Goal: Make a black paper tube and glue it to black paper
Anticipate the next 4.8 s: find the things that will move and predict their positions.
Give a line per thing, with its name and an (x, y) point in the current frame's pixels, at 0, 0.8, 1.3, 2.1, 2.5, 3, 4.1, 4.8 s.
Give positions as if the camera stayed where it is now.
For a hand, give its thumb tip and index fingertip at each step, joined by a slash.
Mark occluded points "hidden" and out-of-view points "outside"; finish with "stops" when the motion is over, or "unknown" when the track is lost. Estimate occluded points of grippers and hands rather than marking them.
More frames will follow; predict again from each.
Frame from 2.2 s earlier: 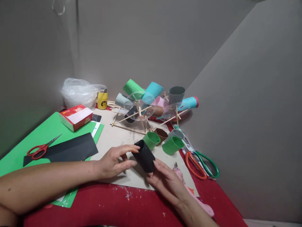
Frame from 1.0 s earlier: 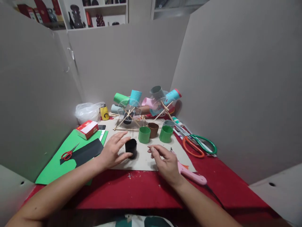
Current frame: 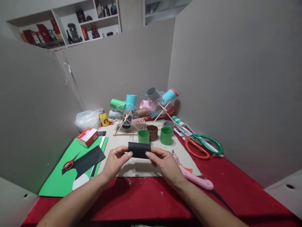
black paper tube: (139, 150) (136, 154) (141, 150) (143, 149) (142, 150) (138, 156) (134, 148) (133, 153)
right hand: (145, 153)/(145, 157) (141, 155)/(141, 159) (146, 149)/(152, 160) (148, 148)/(153, 157) (148, 149)/(152, 159) (144, 153)/(148, 161) (139, 148)/(143, 157) (134, 156)/(133, 155)

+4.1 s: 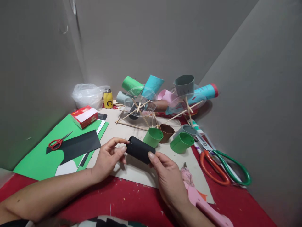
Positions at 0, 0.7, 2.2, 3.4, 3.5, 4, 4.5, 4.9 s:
black paper tube: (141, 149) (137, 155) (135, 156) (132, 154) (132, 154) (133, 156) stops
left hand: (127, 146)/(126, 144) (130, 156)/(127, 159) (132, 159)/(133, 163) (131, 162)/(132, 160) (130, 160)/(132, 159) (132, 163)/(132, 159) (133, 162)/(133, 159) (133, 165)/(134, 160)
right hand: (149, 153)/(150, 164) (139, 160)/(137, 156) (137, 163)/(134, 159) (136, 163)/(135, 161) (136, 163)/(134, 163) (137, 165)/(136, 164) (136, 164)/(139, 166) (137, 166)/(138, 169)

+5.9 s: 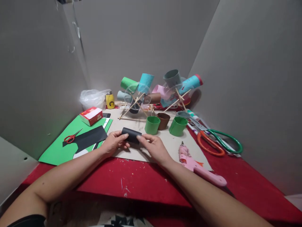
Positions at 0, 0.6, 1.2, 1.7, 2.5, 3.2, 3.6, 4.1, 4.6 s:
black paper tube: (132, 136) (139, 128) (134, 133) (136, 132) (136, 135) (136, 134) (136, 133) (139, 130) (144, 125)
left hand: (130, 135)/(129, 136) (122, 128)/(119, 138) (125, 131)/(120, 139) (127, 132)/(121, 144) (128, 134)/(123, 139) (127, 133)/(120, 140) (119, 127)/(123, 136) (134, 128)/(131, 134) (137, 122)/(133, 130)
right hand: (139, 135)/(139, 144) (146, 129)/(145, 135) (142, 133)/(141, 135) (145, 133)/(144, 132) (144, 137)/(146, 134) (144, 135)/(143, 136) (144, 133)/(142, 134) (147, 129)/(146, 141) (148, 129)/(149, 139)

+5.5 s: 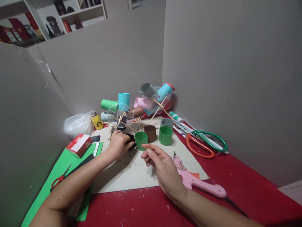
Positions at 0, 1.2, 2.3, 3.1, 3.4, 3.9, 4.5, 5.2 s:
black paper tube: (131, 142) (128, 143) (128, 143) (128, 143) (128, 143) (128, 143) (127, 146) (127, 175)
pink hot glue gun: (194, 182) (194, 182) (197, 185) (202, 135) (195, 131) (188, 139) (188, 143) (188, 143)
left hand: (132, 143)/(129, 146) (123, 153)/(120, 162) (128, 160)/(125, 166) (129, 163)/(125, 168) (130, 164)/(125, 169) (131, 164)/(127, 169) (129, 161)/(127, 164) (127, 168)/(125, 164)
right hand: (147, 148)/(142, 147) (147, 150)/(144, 146) (203, 195)/(200, 185) (203, 141)/(209, 138) (198, 135)/(200, 132) (190, 143)/(191, 138) (131, 145)/(131, 147) (137, 171)/(130, 174)

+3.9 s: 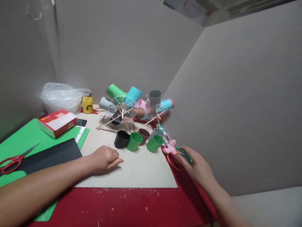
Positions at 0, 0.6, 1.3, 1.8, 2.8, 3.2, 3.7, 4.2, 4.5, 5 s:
black paper tube: (122, 139) (120, 140) (120, 173) (122, 170) (127, 165) (127, 167) (127, 169) (124, 173) (124, 168) (121, 155)
left hand: (122, 160)/(114, 165) (120, 157)/(116, 159) (120, 164)/(119, 160) (117, 164)/(115, 169) (130, 181)/(132, 164) (128, 185)/(130, 171) (128, 189)/(133, 171) (126, 198)/(131, 174) (127, 191)/(130, 171) (128, 172)/(128, 159)
right hand: (176, 154)/(176, 150) (125, 141)/(124, 142) (131, 170)/(123, 172) (130, 163)/(126, 157) (130, 156)/(129, 163) (130, 157)/(130, 164) (130, 159)/(125, 161) (129, 163)/(122, 164) (130, 158)/(124, 157) (129, 158)/(127, 159)

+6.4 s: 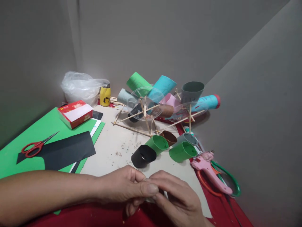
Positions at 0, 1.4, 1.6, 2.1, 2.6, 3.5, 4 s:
black paper tube: (143, 156) (143, 156) (143, 156) (147, 153) (142, 156) (144, 177) (143, 179)
left hand: (158, 187)/(139, 202) (155, 203)/(133, 202) (146, 177)/(132, 184) (138, 170)/(151, 161) (140, 156)/(140, 156) (147, 178)/(144, 184) (147, 179)/(145, 184)
right hand: (151, 191)/(144, 189) (181, 198)/(169, 197) (165, 203)/(157, 207) (154, 201)/(141, 198) (160, 175)/(156, 173) (149, 177)/(149, 179) (150, 176)/(149, 178)

